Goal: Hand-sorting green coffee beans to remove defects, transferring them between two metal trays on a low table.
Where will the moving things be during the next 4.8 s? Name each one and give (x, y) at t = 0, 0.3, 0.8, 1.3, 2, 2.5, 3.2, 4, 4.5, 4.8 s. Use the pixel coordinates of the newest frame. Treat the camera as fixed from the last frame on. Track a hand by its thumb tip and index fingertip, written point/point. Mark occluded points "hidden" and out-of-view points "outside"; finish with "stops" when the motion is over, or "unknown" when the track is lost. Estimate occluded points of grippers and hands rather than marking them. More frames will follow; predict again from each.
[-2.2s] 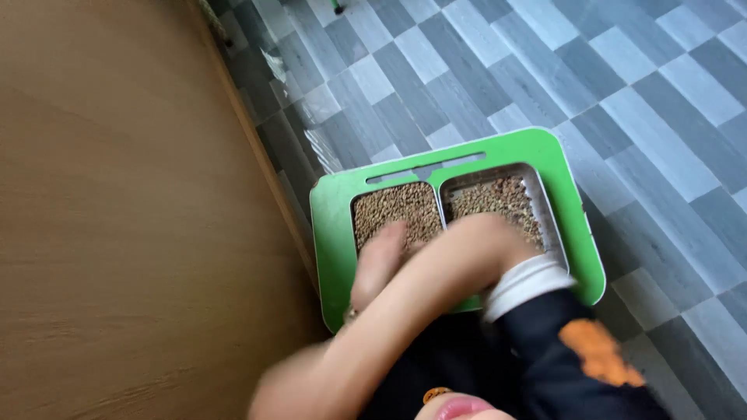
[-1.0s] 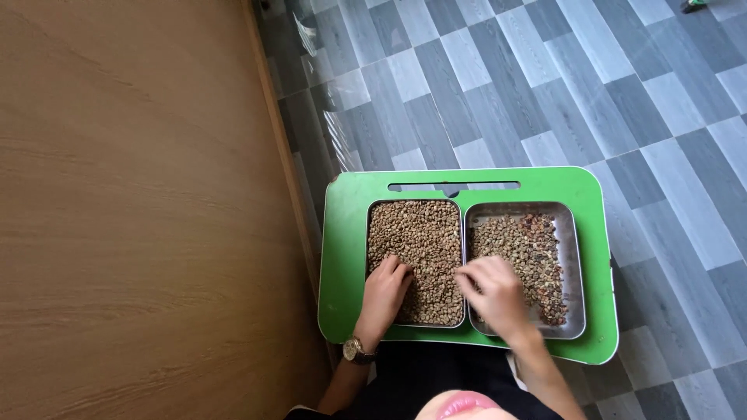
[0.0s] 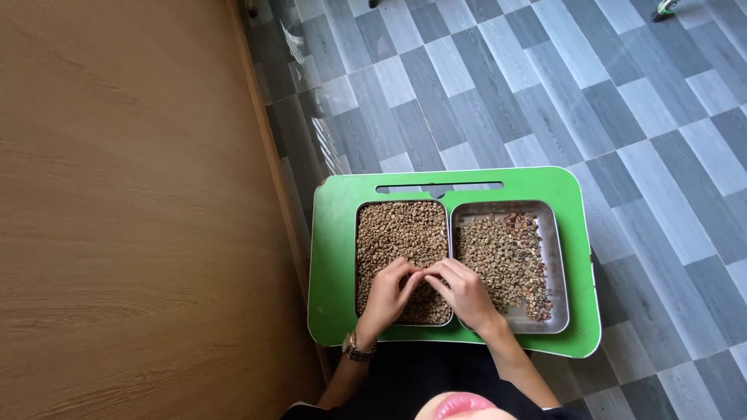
green coffee bean: (424, 273) (462, 271) hidden hidden hidden hidden hidden hidden hidden hidden
green coffee bean: hidden hidden hidden hidden hidden hidden hidden (418, 269) (498, 269) hidden
left hand: (420, 273)/(423, 277) (426, 279)/(420, 278) (436, 291)/(428, 286) (417, 265)/(398, 240) (402, 270)/(403, 245) (405, 270)/(404, 269) (410, 274)/(408, 273) (414, 273)/(413, 273) (427, 274)/(423, 274) (426, 273)/(423, 273)
right hand: (427, 277)/(427, 276) (466, 270)/(467, 271) (429, 283)/(437, 278) (443, 275)/(449, 279) (428, 275)/(430, 256) (415, 276)/(418, 274) (415, 276)/(418, 272) (425, 272)/(423, 270) (498, 274)/(501, 266) (491, 268)/(497, 261)

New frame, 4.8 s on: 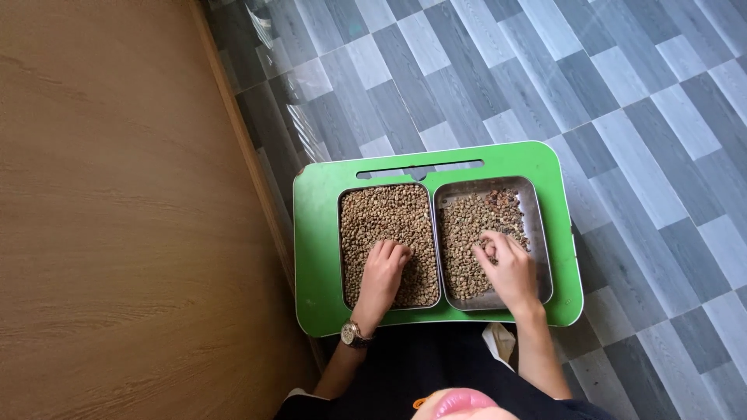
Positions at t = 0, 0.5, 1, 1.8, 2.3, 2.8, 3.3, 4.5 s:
green coffee bean: hidden (402, 252) (412, 254) (464, 244) hidden hidden hidden hidden
green coffee bean: hidden hidden hidden hidden (414, 254) (419, 252) (472, 243) hidden
left hand: (412, 257)/(409, 256) (401, 258)/(405, 256) (408, 260)/(413, 256) (410, 256)/(410, 256) (417, 258)/(418, 253) (418, 258)/(422, 253) (411, 258)/(414, 255) (388, 248)/(385, 244)
right hand: (476, 246)/(481, 240) (403, 256)/(408, 257) (410, 254)/(413, 255) (464, 244)/(466, 245) (417, 257)/(416, 252) (423, 256)/(419, 250) (472, 244)/(474, 239) (470, 246)/(475, 243)

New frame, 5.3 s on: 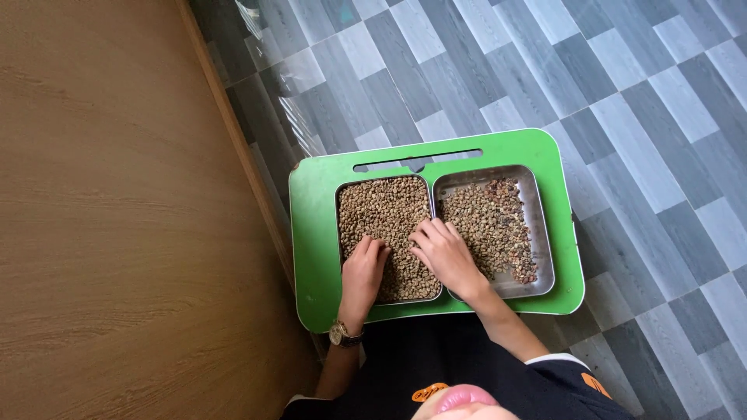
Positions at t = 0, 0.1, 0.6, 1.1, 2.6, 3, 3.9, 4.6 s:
left hand: (390, 248)/(385, 248) (393, 250)/(386, 251) (389, 251)/(386, 253) (396, 253)/(390, 253) (421, 258)/(404, 271) (425, 266)/(410, 267) (413, 250)/(407, 244) (405, 250)/(402, 253)
right hand: (412, 248)/(413, 239) (411, 248)/(413, 244) (409, 251)/(410, 250) (409, 253)/(412, 249) (456, 243)/(461, 249) (424, 254)/(433, 259) (484, 240)/(483, 232) (410, 256)/(411, 251)

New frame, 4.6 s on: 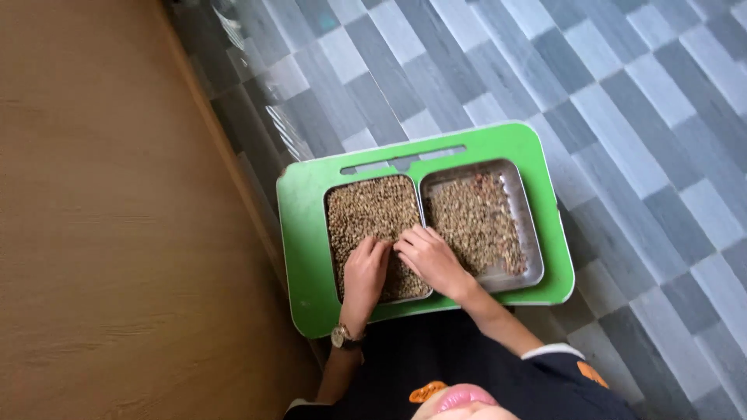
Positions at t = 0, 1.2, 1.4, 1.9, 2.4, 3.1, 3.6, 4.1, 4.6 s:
green coffee bean: hidden (404, 246) (438, 235) hidden hidden hidden hidden hidden hidden
left hand: (393, 247)/(390, 251) (394, 254)/(398, 253) (391, 253)/(396, 252) (404, 259)/(404, 254) (401, 266)/(403, 251) (405, 256)/(406, 243) (401, 259)/(395, 254) (402, 262)/(378, 255) (385, 252)/(379, 253)
right hand: (399, 254)/(399, 248) (408, 246)/(408, 246) (444, 235)/(438, 236) (413, 251)/(416, 254) (403, 258)/(407, 259) (416, 262)/(419, 248) (427, 246)/(428, 247) (462, 233)/(468, 225) (455, 235)/(460, 225)

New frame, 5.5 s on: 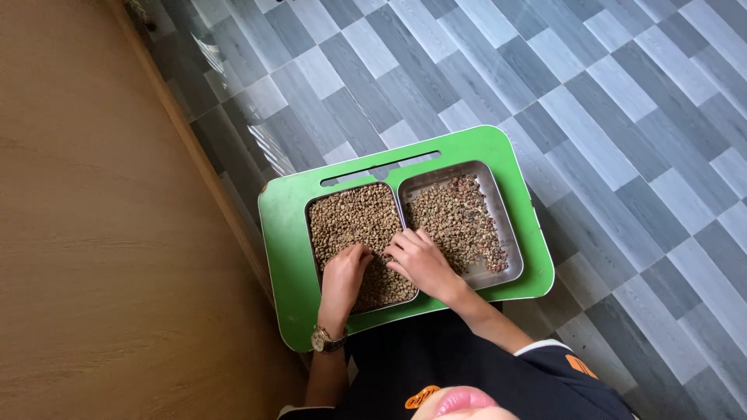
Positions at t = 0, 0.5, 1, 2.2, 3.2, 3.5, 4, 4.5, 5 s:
green coffee bean: hidden hidden (381, 258) (440, 232) hidden hidden hidden hidden hidden
green coffee bean: hidden hidden hidden hidden (373, 260) (380, 258) (418, 245) hidden hidden
green coffee bean: hidden hidden hidden hidden hidden hidden hidden (387, 266) (407, 259)
left hand: (373, 260)/(367, 256) (378, 257)/(365, 264) (377, 255)/(368, 261) (376, 260)/(373, 256) (374, 269)/(370, 266) (373, 269)/(370, 266) (375, 267)/(371, 267) (387, 271)/(384, 268) (391, 275)/(386, 263)
right hand: (386, 262)/(390, 253) (386, 259)/(390, 257) (385, 260)/(388, 256) (438, 235)/(440, 229) (374, 262)/(381, 262) (382, 258)/(388, 257) (419, 243)/(426, 246) (390, 266)/(392, 266) (408, 259)/(411, 259)

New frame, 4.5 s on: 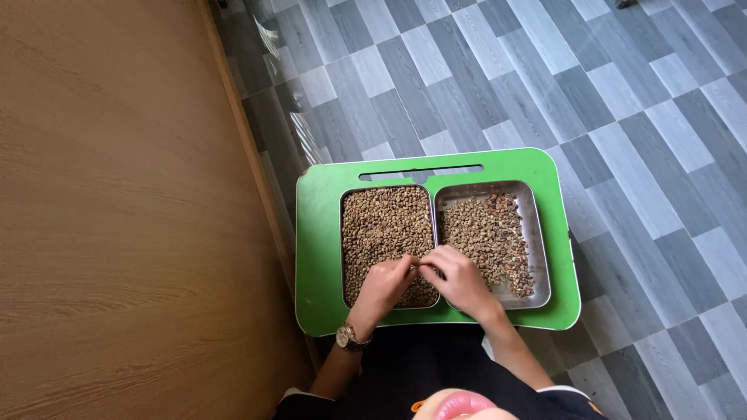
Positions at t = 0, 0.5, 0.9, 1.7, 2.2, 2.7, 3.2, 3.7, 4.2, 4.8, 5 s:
green coffee bean: (418, 265) (438, 262) hidden hidden hidden hidden hidden hidden hidden hidden hidden
green coffee bean: hidden hidden hidden hidden hidden hidden hidden hidden hidden (416, 265) (465, 252)
left hand: (417, 270)/(416, 267) (421, 275)/(419, 261) (430, 275)/(429, 244) (404, 263)/(392, 245) (399, 253)/(391, 259) (402, 257)/(401, 258) (404, 256)/(405, 255) (408, 261)/(404, 254) (411, 262)/(408, 253) (422, 272)/(411, 272) (423, 274)/(415, 270)
right hand: (421, 266)/(422, 266) (439, 262)/(441, 263) (450, 261)/(456, 263) (466, 259)/(470, 260) (430, 259)/(430, 242) (409, 257)/(412, 252) (413, 254)/(416, 252) (416, 257)/(417, 250) (471, 245)/(477, 234) (422, 271)/(425, 269) (466, 256)/(468, 252)

